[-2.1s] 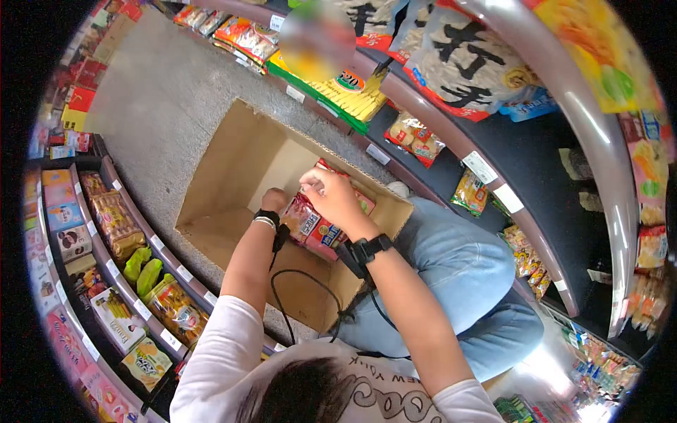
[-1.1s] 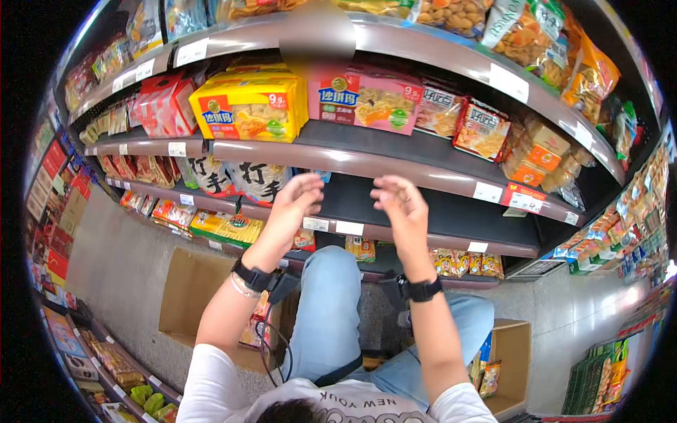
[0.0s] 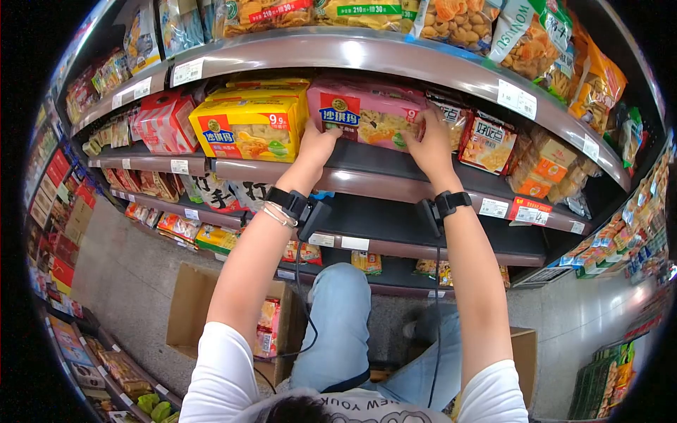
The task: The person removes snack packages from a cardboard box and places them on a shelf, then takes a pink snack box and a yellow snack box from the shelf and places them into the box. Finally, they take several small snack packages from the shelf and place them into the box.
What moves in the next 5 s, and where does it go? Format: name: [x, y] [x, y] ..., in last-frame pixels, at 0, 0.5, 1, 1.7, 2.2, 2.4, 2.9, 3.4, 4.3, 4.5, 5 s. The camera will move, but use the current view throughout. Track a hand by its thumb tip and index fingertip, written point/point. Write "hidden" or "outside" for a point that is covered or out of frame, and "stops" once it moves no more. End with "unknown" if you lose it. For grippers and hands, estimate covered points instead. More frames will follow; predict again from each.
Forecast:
pink sachima snack box: [366, 116] [367, 114] [375, 123] [406, 227] [380, 293] [374, 291] [265, 293] [215, 303] [277, 328] [281, 332] [272, 324]
left hand: [337, 129]/[325, 117] [339, 125]/[324, 113] [341, 129]/[332, 116] [342, 214]/[346, 196] [326, 286]/[332, 275] [324, 289]/[326, 273] [223, 293]/[225, 278] [209, 312]/[196, 281] [276, 321]/[276, 312] [279, 319]/[277, 314] [260, 313]/[262, 311]
right hand: [409, 131]/[419, 111] [411, 134]/[426, 111] [409, 116]/[437, 102] [480, 219]/[486, 205] [428, 303]/[430, 282] [424, 301]/[426, 281] [300, 290]/[304, 258] [222, 299]/[222, 278] [236, 280]/[236, 275] [237, 279]/[237, 276] [239, 260]/[238, 256]

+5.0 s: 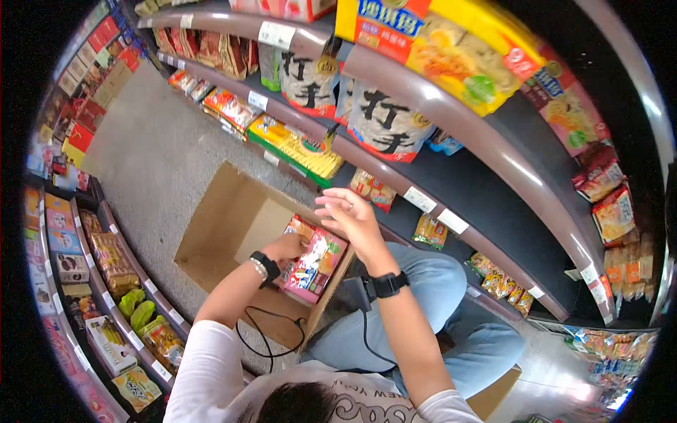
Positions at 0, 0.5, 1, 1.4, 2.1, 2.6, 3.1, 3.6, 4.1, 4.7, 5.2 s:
yellow sachima snack box: [444, 51] [444, 51] [435, 32] [462, 22] [462, 260] [469, 281] [461, 284] [453, 274] [320, 246] [278, 261] [294, 261]
left hand: [306, 252]/[307, 249] [348, 74]/[337, 42] [372, 11]/outside [369, 6]/outside [397, 249]/[384, 203] [419, 263]/[415, 228] [415, 299]/[408, 237] [407, 303]/[396, 245] [245, 258]/[262, 240] [224, 263]/[262, 240] [238, 284]/[254, 255]
right hand: [329, 204]/[325, 193] [495, 147]/[521, 117] [491, 96]/[510, 82] [526, 103]/[549, 79] [517, 289]/[527, 262] [527, 306]/[521, 281] [511, 301]/[520, 279] [504, 293]/[511, 276] [386, 266]/[401, 222] [291, 304]/[275, 288] [351, 247]/[366, 218]

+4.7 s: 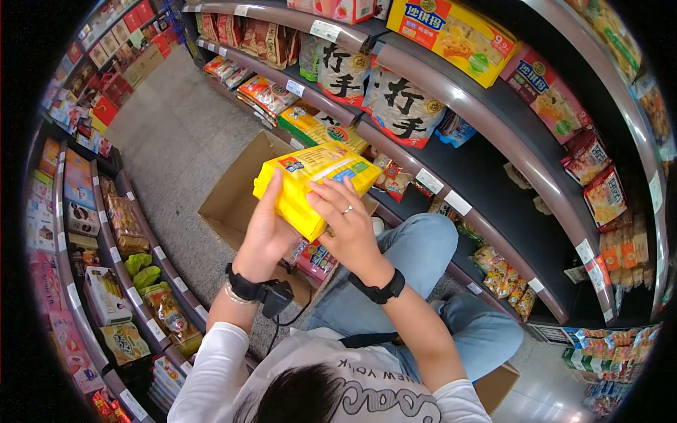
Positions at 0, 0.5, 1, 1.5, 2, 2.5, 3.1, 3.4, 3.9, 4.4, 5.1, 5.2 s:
yellow sachima snack box: [315, 182] [324, 194] [346, 208] [304, 196] [254, 194] [271, 192] [273, 196] [271, 191] [276, 203] [264, 218] [212, 213] [196, 228]
left hand: [274, 170]/[304, 167] [274, 202]/[290, 187] [289, 194]/[298, 188] [252, 183]/[262, 181] [243, 178]/[267, 184] [255, 204]/[261, 195] [258, 211]/[254, 207] [253, 200]/[253, 191] [253, 214]/[251, 183] [235, 225]/[237, 177] [77, 214]/[121, 145] [61, 232]/[106, 148]
right hand: [317, 225]/[312, 197] [374, 182]/[388, 162] [402, 206]/[414, 184] [345, 207]/[358, 175] [272, 215]/[263, 191] [283, 192]/[287, 192] [285, 195]/[284, 192] [289, 186]/[287, 183] [303, 183]/[310, 172] [303, 181]/[306, 165] [275, 145]/[250, 129] [258, 150]/[228, 132]

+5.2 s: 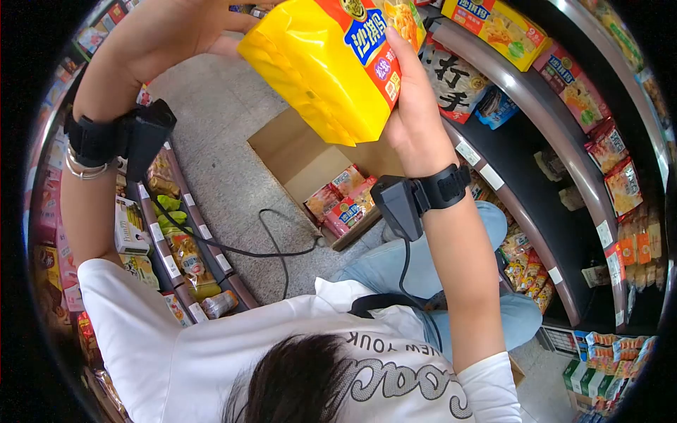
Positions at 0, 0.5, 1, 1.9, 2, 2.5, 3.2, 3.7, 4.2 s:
yellow sachima snack box: [333, 63] [322, 98] [315, 153] [321, 158] [322, 155] [323, 162] stops
left hand: outside [289, 89]/[291, 86] [316, 146]/[317, 154] [319, 152]/[317, 157] [318, 156]/[315, 160] [312, 171]/[309, 165] [312, 171]/[312, 166] [322, 145]/[323, 144] [391, 119]/[391, 117]
right hand: [393, 31]/[359, 27] [337, 93]/[359, 88] [322, 148]/[340, 147] [323, 168]/[327, 167] [328, 159]/[329, 158] [333, 158]/[328, 162] [333, 162]/[327, 165] [345, 142]/[341, 148] [447, 116]/[437, 109]

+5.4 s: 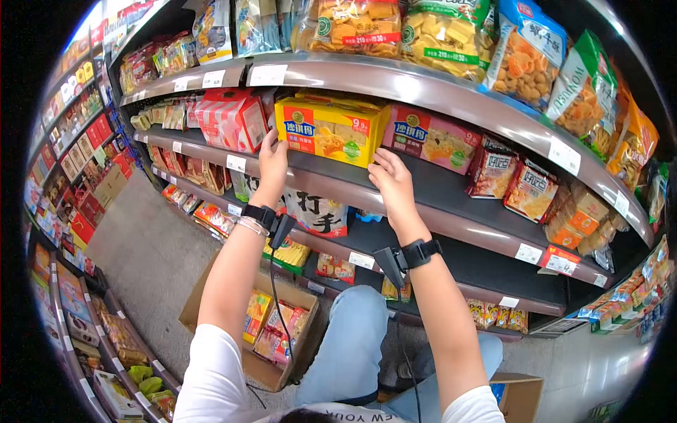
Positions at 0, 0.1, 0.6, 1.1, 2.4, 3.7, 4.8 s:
yellow sachima snack box: [326, 132] [327, 130] [324, 133] [332, 135] [378, 309] [346, 295] [260, 306]
left hand: [284, 141]/[276, 129] [286, 134]/[277, 123] [289, 132]/[285, 119] [281, 140]/[270, 126] [328, 291]/[322, 281] [305, 303]/[304, 285] [208, 292]/[215, 289]
right hand: [370, 165]/[378, 150] [364, 160]/[377, 144] [354, 153]/[363, 142] [366, 165]/[388, 144] [421, 324]/[428, 298] [398, 279]/[397, 267] [279, 314]/[283, 284]

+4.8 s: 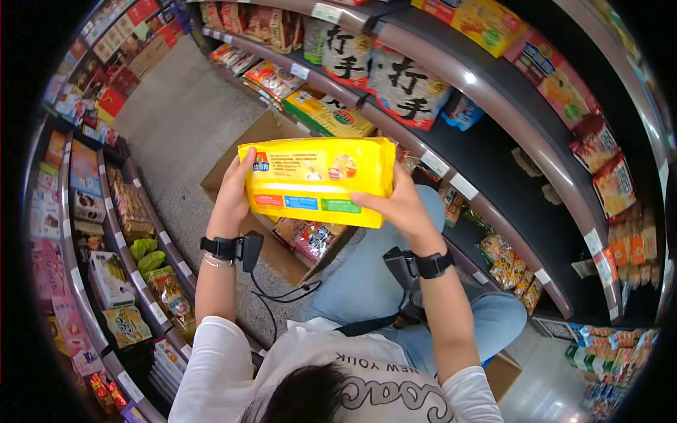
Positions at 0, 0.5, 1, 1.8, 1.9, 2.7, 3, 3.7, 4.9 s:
yellow sachima snack box: [317, 181] [264, 192] [274, 183] [280, 179] [282, 179] [278, 184] stops
left hand: [252, 151]/[262, 148] [262, 165]/[276, 178] [268, 182]/[261, 163] [274, 179]/[277, 162] [270, 182]/[272, 169] [271, 162]/[273, 159] [306, 154]/[308, 150] [546, 210]/[548, 198] [583, 141]/[578, 130]
right hand: [355, 197]/[366, 159] [277, 202]/[264, 175] [278, 181]/[284, 177] [285, 191]/[278, 196] [283, 189]/[276, 194] [302, 156]/[302, 156] [334, 150]/[333, 150] [573, 241]/[572, 232] [611, 189]/[608, 180]

